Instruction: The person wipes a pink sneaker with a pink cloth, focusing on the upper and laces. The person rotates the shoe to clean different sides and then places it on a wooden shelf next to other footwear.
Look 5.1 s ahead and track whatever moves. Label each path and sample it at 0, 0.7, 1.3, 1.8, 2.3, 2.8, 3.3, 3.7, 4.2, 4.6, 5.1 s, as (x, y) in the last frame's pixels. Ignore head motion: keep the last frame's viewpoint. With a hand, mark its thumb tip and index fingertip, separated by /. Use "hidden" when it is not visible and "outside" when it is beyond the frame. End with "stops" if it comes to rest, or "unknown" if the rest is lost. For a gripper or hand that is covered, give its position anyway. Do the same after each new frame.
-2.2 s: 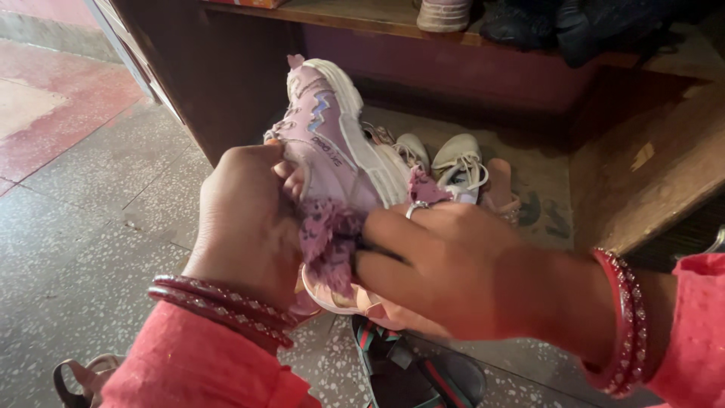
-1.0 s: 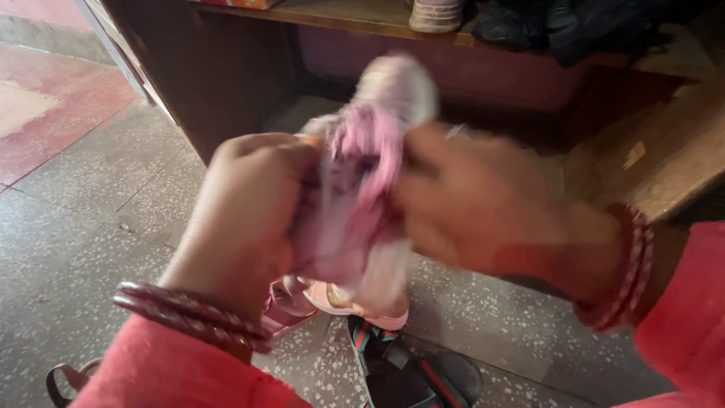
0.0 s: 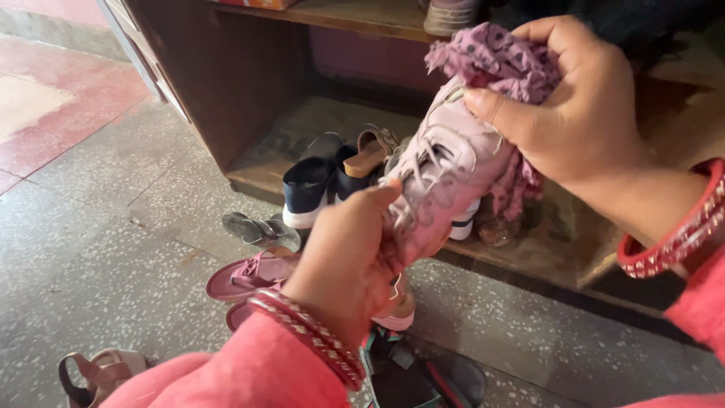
pink sneaker: (436, 187) (438, 125) (423, 199) (414, 210) (438, 215) (400, 246) (408, 198) (403, 134) (400, 197) (420, 129) (402, 202)
pink patterned cloth: (504, 74) (365, 166) (451, 112) (418, 149) (485, 87) (369, 179) (463, 101) (347, 170) (458, 102) (352, 167) (432, 138)
left hand: (394, 178)/(408, 190) (367, 185)/(383, 195) (392, 179)/(414, 199) (386, 182)/(402, 209) (401, 191)/(418, 210) (365, 187)/(380, 192) (358, 183)/(385, 189) (338, 196)/(348, 198) (348, 187)/(365, 193) (345, 192)/(354, 193) (370, 180)/(393, 193)
right hand: (477, 95)/(510, 56) (391, 214)/(363, 171) (462, 120)/(470, 107) (435, 156)/(450, 152) (525, 34)/(523, 48) (402, 218)/(374, 186) (475, 116)/(462, 99) (373, 232)/(360, 204) (465, 138)/(464, 115) (381, 232)/(372, 201) (444, 143)/(440, 115)

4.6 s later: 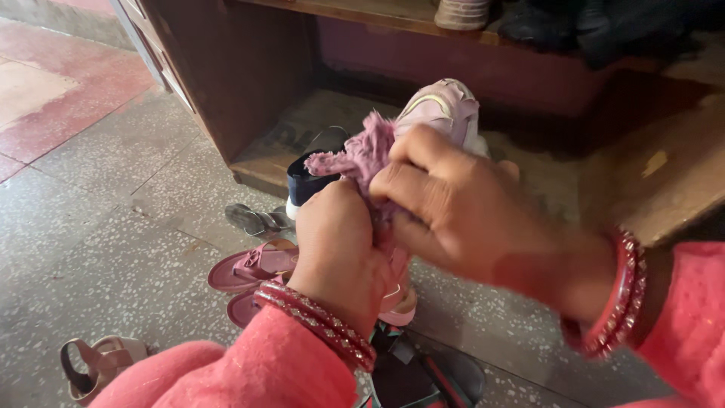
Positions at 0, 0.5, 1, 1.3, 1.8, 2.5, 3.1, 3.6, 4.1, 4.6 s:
pink sneaker: (433, 122) (412, 196) (418, 191) (397, 206) (395, 191) (446, 266) (401, 269) (375, 245) (429, 249) (394, 228)
pink patterned cloth: (365, 159) (445, 131) (464, 128) (449, 168) (447, 142) (461, 113) (384, 158) (382, 174) (441, 95) (414, 127)
left hand: (355, 185)/(364, 186) (380, 173)/(404, 187) (383, 157)/(406, 164) (349, 156)/(370, 182) (332, 119)/(341, 160) (414, 155)/(390, 200) (366, 99)/(380, 152) (306, 98)/(309, 131) (386, 141)/(382, 177) (307, 101)/(311, 130)
right hand: (392, 225)/(384, 193) (457, 138)/(454, 108) (479, 131)/(464, 114) (462, 161)/(445, 142) (446, 150)/(437, 129) (457, 112)/(454, 88) (410, 191)/(405, 155) (445, 207)/(391, 171) (479, 91)/(469, 65) (464, 150)/(440, 124)

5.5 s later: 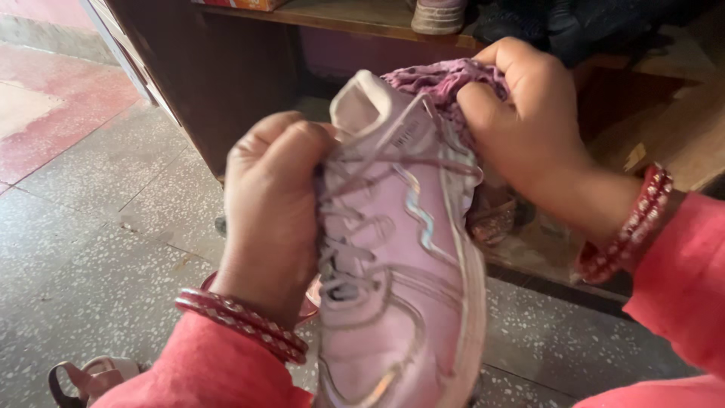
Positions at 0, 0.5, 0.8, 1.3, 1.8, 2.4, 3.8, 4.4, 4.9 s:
pink sneaker: (397, 238) (296, 149) (382, 231) (384, 236) (400, 243) (402, 255) (425, 268) (401, 264) (342, 187)
pink patterned cloth: (444, 86) (359, 257) (429, 128) (467, 114) (419, 110) (371, 144) (413, 126) (381, 172) (374, 236)
left hand: (317, 136)/(316, 157) (188, 88)/(184, 102) (284, 113)/(285, 135) (319, 115)/(327, 149) (395, 153)/(377, 185) (349, 155)/(375, 179) (393, 134)/(418, 192) (344, 141)/(375, 155) (251, 137)/(281, 139)
right hand: (461, 84)/(460, 75) (459, 268)/(407, 212) (454, 129)/(445, 112) (459, 92)/(429, 108) (409, 144)/(418, 109) (409, 191)/(389, 126) (406, 144)/(398, 106) (392, 207)/(376, 150) (404, 296)/(374, 235)

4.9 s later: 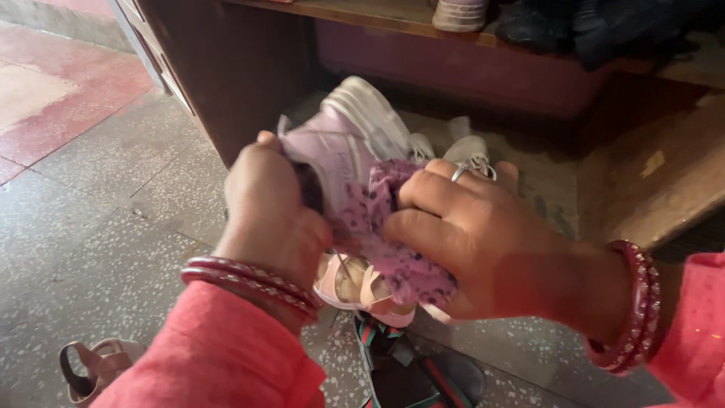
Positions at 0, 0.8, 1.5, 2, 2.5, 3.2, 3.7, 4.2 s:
pink sneaker: (357, 181) (418, 245) (397, 224) (420, 259) (397, 250) (400, 268) (398, 269) (430, 243)
pink patterned cloth: (391, 232) (463, 113) (413, 281) (459, 143) (392, 224) (410, 192) (399, 191) (435, 167)
left hand: (268, 129)/(297, 132) (318, 128)/(354, 154) (319, 119)/(352, 152) (382, 151)/(412, 183) (364, 153)/(390, 172) (363, 156)/(394, 207) (343, 143)/(381, 211) (381, 142)/(391, 212)
right hand: (419, 293)/(391, 231) (461, 138)/(466, 96) (423, 308)/(418, 261) (452, 175)/(460, 120) (411, 253)/(378, 200) (423, 219)/(406, 170) (413, 211)/(388, 165) (422, 178)/(407, 181)

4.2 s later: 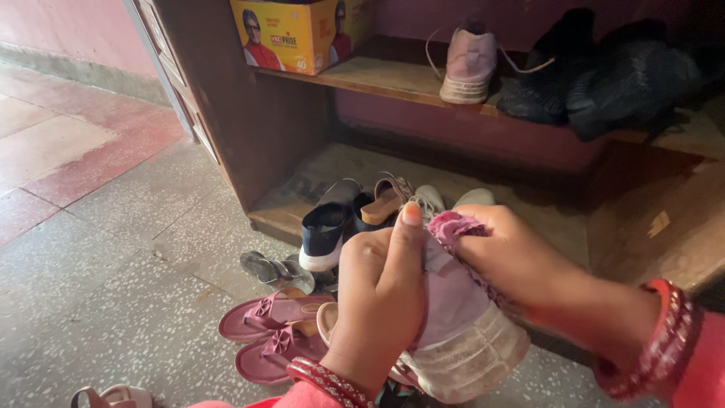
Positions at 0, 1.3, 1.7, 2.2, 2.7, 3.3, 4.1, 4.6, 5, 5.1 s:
pink sneaker: (455, 308) (423, 295) (392, 313) (424, 281) (414, 281) (413, 272) (417, 267) (422, 262) (429, 271) (427, 262)
pink patterned cloth: (455, 230) (464, 257) (407, 348) (448, 229) (441, 265) (453, 220) (467, 217) (471, 217) (462, 218) (463, 200)
left hand: (409, 213)/(417, 275) (360, 194)/(388, 246) (357, 203)/(387, 213) (355, 192)/(393, 225) (358, 193)/(388, 239) (355, 179)/(383, 239) (371, 193)/(375, 244) (389, 201)/(373, 259) (387, 203)/(375, 257) (384, 204)/(376, 257)
right hand: (444, 240)/(429, 242) (455, 280)/(442, 258) (430, 370)/(401, 328) (461, 232)/(450, 228) (441, 290)/(425, 258) (458, 224)/(444, 220) (472, 234)/(455, 223) (477, 222)/(481, 210) (467, 229)/(461, 221) (474, 215)/(463, 211)

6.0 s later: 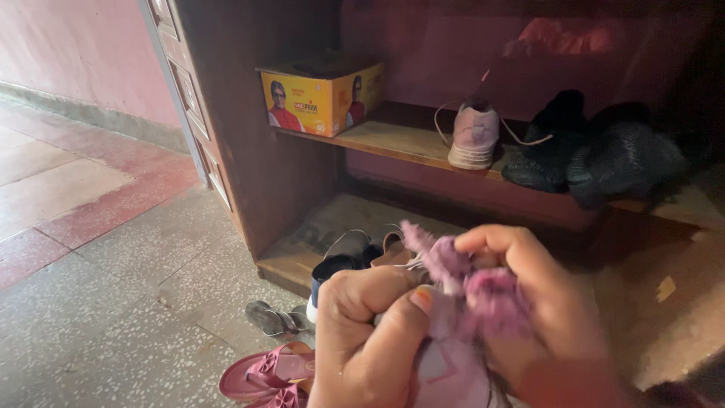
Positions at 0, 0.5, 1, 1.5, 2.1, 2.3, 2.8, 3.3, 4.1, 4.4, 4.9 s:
pink sneaker: (451, 357) (461, 350) (438, 345) (426, 328) (411, 328) (417, 324) (428, 325) (481, 328) (458, 292) (434, 302) (419, 270)
pink patterned cloth: (476, 289) (488, 287) (464, 285) (467, 287) (472, 316) (469, 282) (500, 287) (508, 256) (507, 274) (472, 271) (418, 321)
left hand: (416, 296)/(394, 344) (427, 303)/(405, 346) (399, 289)/(403, 324) (383, 279)/(384, 318) (360, 271)/(362, 307) (362, 272)/(359, 312) (377, 289)/(360, 327) (475, 342)/(464, 328) (455, 358)/(429, 317) (424, 307)/(405, 305) (390, 275)/(377, 289)
right hand: (475, 311)/(463, 263) (485, 291)/(464, 276) (468, 307)/(446, 262) (480, 291)/(461, 284) (472, 327)/(460, 297) (474, 284)/(465, 273) (477, 263)/(466, 264) (493, 260)/(487, 251) (480, 263)/(467, 261) (453, 289)/(457, 281) (423, 382)/(419, 303)

